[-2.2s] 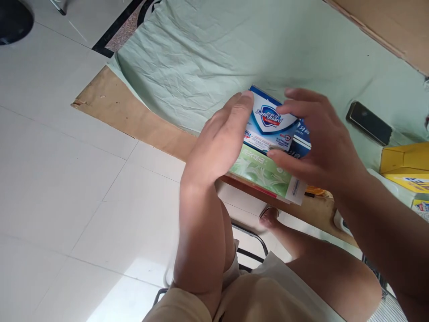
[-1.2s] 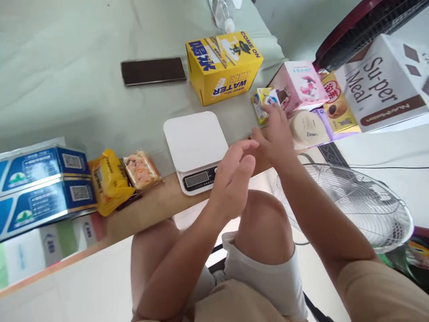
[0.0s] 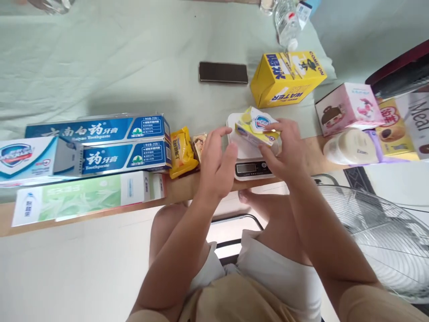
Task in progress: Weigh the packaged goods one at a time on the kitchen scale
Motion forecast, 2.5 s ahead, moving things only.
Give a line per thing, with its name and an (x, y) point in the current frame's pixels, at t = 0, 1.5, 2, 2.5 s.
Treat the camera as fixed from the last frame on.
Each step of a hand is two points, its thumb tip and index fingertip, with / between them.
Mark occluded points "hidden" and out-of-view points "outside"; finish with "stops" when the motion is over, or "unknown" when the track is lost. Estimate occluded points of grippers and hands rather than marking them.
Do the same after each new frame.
blue and white Safeguard soap box: (32, 160) (32, 160) (29, 171) (9, 167)
yellow Safeguard soap box: (258, 128) (83, 167) (70, 170) (52, 161)
right hand: (261, 146)/(264, 128) (144, 179)/(131, 153) (134, 180)/(119, 146) (276, 128)/(275, 123)

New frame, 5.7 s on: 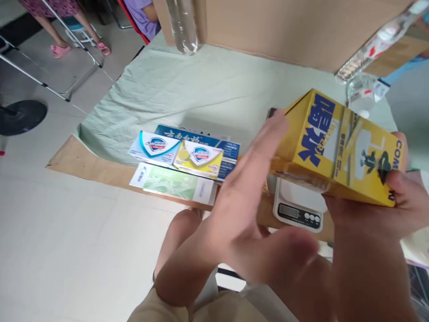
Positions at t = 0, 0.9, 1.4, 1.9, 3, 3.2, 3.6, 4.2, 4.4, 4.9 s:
tall yellow 'Come On' water box: (339, 148) (207, 110) (201, 106) stops
round cream Dove jar: (412, 236) (412, 236) (412, 236) (412, 236) (358, 185) (330, 179) (338, 177) (338, 173) (338, 173) (334, 176)
right hand: (380, 167)/(403, 131) (217, 103)/(223, 95) (252, 106)/(253, 99) outside (414, 222)/(396, 211) (366, 206)/(359, 192) (359, 203)/(358, 190) (354, 204)/(354, 189) (354, 200)/(353, 187) (304, 193)/(340, 169)

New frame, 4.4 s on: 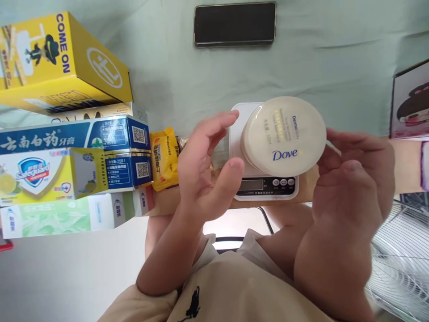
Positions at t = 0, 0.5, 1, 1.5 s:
round cream Dove jar: (285, 137) (279, 145) (156, 76) (133, 103)
left hand: (243, 161)/(241, 124) (261, 179)/(264, 135) (83, 211)/(122, 184) (67, 197)/(122, 197)
right hand: (334, 164)/(335, 138) (250, 175)/(303, 113) (172, 126)/(171, 41) (153, 137)/(139, 82)

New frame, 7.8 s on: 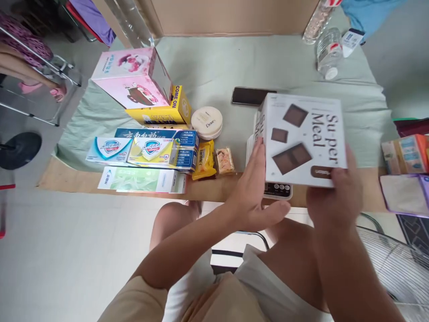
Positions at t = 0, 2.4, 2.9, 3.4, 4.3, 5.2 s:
pink cartoon box: (133, 78) (140, 87) (142, 91) (127, 78) stops
white Super Meal box: (302, 140) (211, 86) (211, 95) (213, 92) stops
yellow cream puff snack box: hidden hidden hidden hidden outside (272, 149)
left hand: (293, 215)/(268, 139) (131, 21)/(156, 68) (158, 61)/(149, 65) (189, 86)/(189, 68) outside (260, 171)/(248, 143)
right hand: (321, 169)/(330, 145) (220, 85)/(225, 71) (222, 109)/(219, 91) (261, 129)/(260, 123) outside unknown

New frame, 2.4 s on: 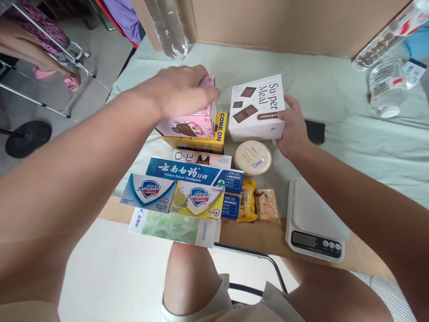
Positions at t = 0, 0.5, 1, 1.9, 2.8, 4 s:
pink cartoon box: (190, 112) (189, 115) (177, 101) stops
white Super Meal box: (257, 107) (253, 116) (257, 113) stops
yellow cream puff snack box: hidden hidden hidden outside (362, 221) (326, 161)
left hand: (205, 40)/(209, 89) (222, 88)/(199, 83) (260, 125)/(256, 98) outside (340, 243)/(317, 197) (308, 235)/(293, 191)
right hand: (274, 112)/(281, 95) (268, 136)/(265, 114) (347, 191)/(336, 176) outside unknown

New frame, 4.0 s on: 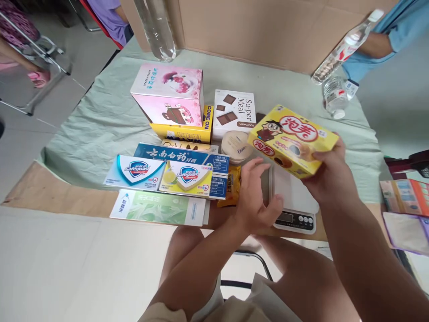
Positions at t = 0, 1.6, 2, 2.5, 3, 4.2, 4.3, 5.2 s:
yellow cream puff snack box: (293, 140) (240, 103) stops
purple tissue pack: (408, 233) (408, 233) outside (368, 186) (311, 184) (315, 184) (279, 180) (248, 88)
left hand: (282, 198)/(269, 164) outside/(423, 241) outside/(419, 228) (410, 249)/(359, 185) (309, 202)/(287, 176) unknown
right hand: (309, 154)/(325, 137) outside outside (395, 217)/(376, 208) (364, 210)/(333, 187) (307, 242)/(355, 204) (279, 239)/(334, 194) (247, 113)/(270, 85)

